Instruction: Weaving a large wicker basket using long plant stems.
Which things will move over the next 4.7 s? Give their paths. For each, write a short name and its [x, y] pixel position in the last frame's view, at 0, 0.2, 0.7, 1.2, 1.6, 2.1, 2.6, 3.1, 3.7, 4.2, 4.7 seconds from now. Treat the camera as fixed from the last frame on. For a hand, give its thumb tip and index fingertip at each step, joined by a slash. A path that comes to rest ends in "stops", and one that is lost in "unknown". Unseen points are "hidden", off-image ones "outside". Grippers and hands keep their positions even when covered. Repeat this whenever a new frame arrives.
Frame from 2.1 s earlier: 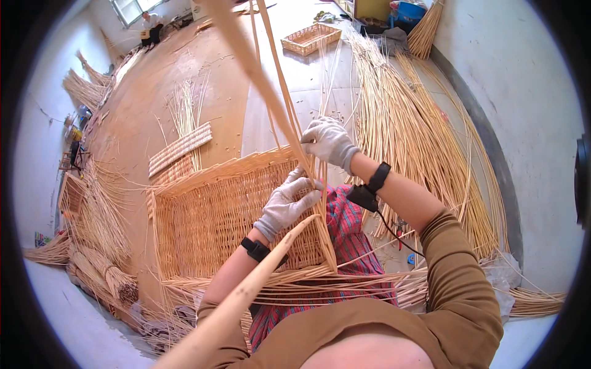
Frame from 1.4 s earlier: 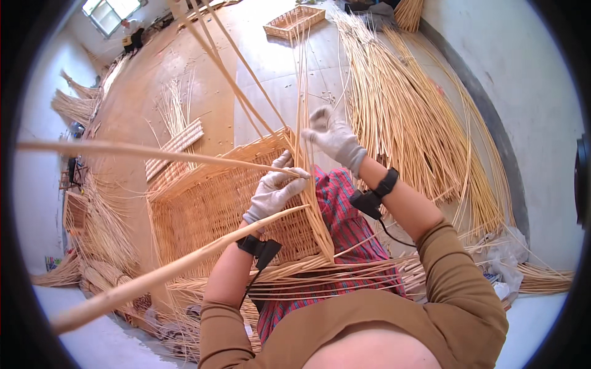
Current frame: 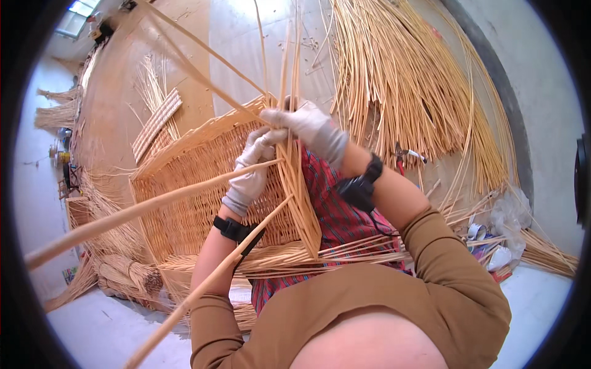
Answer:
large rectangular wicker basket: [220, 192] [223, 187] [229, 183] [227, 191] [213, 192] [216, 204] [215, 195] [216, 192] [213, 197] [219, 189] [218, 190]
left hand: [266, 146]/[280, 134] [269, 142]/[283, 131] [291, 156]/[292, 131] [290, 148]/[286, 138] [289, 151]/[285, 136] [280, 145]/[292, 145] [285, 144]/[293, 130] [286, 143]/[289, 130] [278, 140]/[277, 126] [287, 136]/[284, 117] [282, 131]/[279, 117]
right hand: [274, 98]/[282, 100] [268, 108]/[277, 115] [278, 205]/[291, 175] [294, 161]/[279, 156] [226, 237]/[237, 225] [251, 137]/[225, 108] [272, 67]/[297, 64] [316, 107]/[316, 102] [257, 86]/[249, 61] [274, 90]/[285, 86] [273, 202]/[294, 178]

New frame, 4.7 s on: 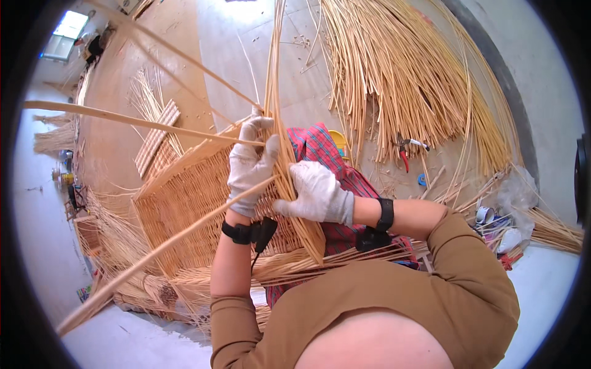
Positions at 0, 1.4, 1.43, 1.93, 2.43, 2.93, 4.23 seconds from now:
large rectangular wicker basket: [220, 203] [219, 211] [217, 208] [217, 212] [221, 151] [211, 156] [202, 143]
left hand: [276, 138]/[271, 124] [280, 145]/[268, 116] [280, 146]/[264, 113] [286, 141]/[261, 112] [200, 298]/[208, 280] [199, 234]/[208, 221] [228, 216]/[203, 209]
right hand: [274, 209]/[293, 183] [205, 114]/[189, 97] [206, 76]/[185, 62] [252, 98]/[249, 106] [308, 59]/[304, 65] [261, 82]/[260, 92] [313, 112]/[311, 114]

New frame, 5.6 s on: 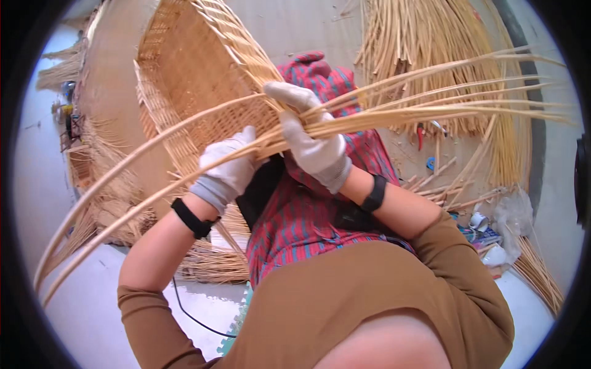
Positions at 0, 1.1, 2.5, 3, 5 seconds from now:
large rectangular wicker basket: [211, 88] [197, 100] [201, 108] [199, 115] [194, 82]
left hand: [266, 162]/[252, 144] [292, 148]/[290, 122] [308, 128]/[296, 123] [307, 126]/[294, 125] [281, 165]/[283, 83]
right hand: [287, 118]/[277, 94] [313, 111]/[295, 104] [356, 114]/[359, 102] [325, 119]/[317, 109] [304, 115]/[322, 110]

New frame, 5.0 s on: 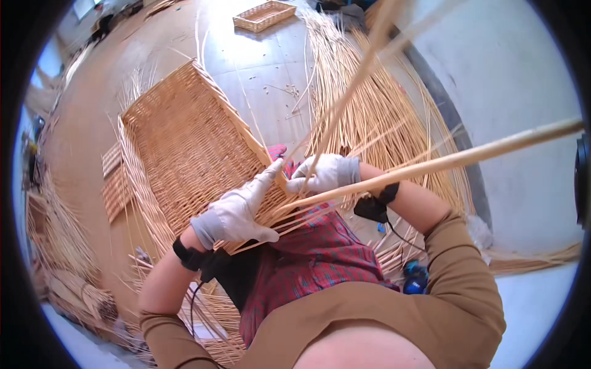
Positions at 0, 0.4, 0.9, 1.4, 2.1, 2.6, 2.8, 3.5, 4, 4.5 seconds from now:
large rectangular wicker basket: [199, 152] [194, 156] [198, 160] [196, 160] [204, 173] [207, 176] [206, 182] [210, 182] [219, 186] [214, 181]
left hand: [275, 230]/[279, 162] [282, 216]/[287, 192] [279, 222]/[290, 196] [276, 220]/[290, 193] [279, 256]/[296, 241] [278, 254]/[300, 240] [274, 251]/[298, 236] [274, 245]/[289, 234] [302, 235]/[292, 233] [299, 243]/[294, 236]
right hand: [289, 189]/[297, 188] [339, 216]/[266, 195] [337, 153]/[338, 152] [330, 150]/[329, 150] [336, 237]/[300, 207] [305, 197]/[302, 174] [303, 196]/[297, 167] [286, 180]/[290, 158] [349, 204]/[338, 221] [276, 185]/[281, 180]

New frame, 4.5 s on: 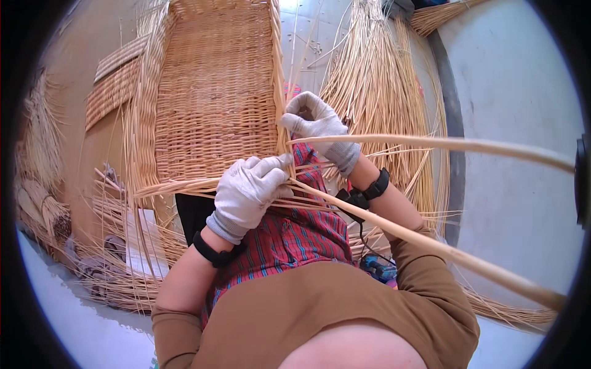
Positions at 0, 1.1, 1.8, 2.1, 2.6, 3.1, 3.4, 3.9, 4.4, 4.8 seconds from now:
large rectangular wicker basket: [214, 97] [208, 103] [228, 114] [233, 104] [225, 103] [221, 105] [227, 108] [213, 116] [214, 107] [216, 99]
left hand: [285, 190]/[282, 180] [291, 184]/[285, 172] [318, 170]/[308, 117] [323, 172]/[308, 111] [323, 168]/[293, 97] [324, 162]/[293, 89] [312, 158]/[301, 114] [291, 114]/[264, 77] [282, 113]/[255, 70] [265, 104]/[276, 84]
right hand: [279, 121]/[286, 118] [283, 155]/[290, 120] [301, 225]/[313, 189] [339, 124]/[324, 125] [295, 65]/[301, 60] [309, 94]/[302, 85] [263, 142]/[259, 115] [288, 214]/[295, 157] [283, 214]/[306, 159] [289, 246]/[286, 210]

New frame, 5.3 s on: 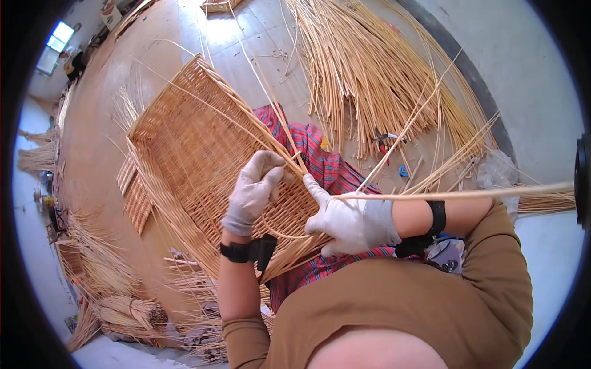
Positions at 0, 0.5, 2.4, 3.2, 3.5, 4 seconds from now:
large rectangular wicker basket: [211, 168] [219, 167] [231, 185] [223, 170] [221, 172] [227, 176]
left hand: [282, 169]/[284, 161] [277, 149]/[280, 149] [333, 255]/[325, 247] [313, 165]/[253, 128] [311, 165]/[256, 127] [309, 164]/[271, 133]
right hand: [325, 251]/[319, 234] [306, 150]/[302, 144] [305, 105]/[302, 126] [298, 156]/[273, 141] [302, 157]/[294, 136] [305, 133]/[308, 126]

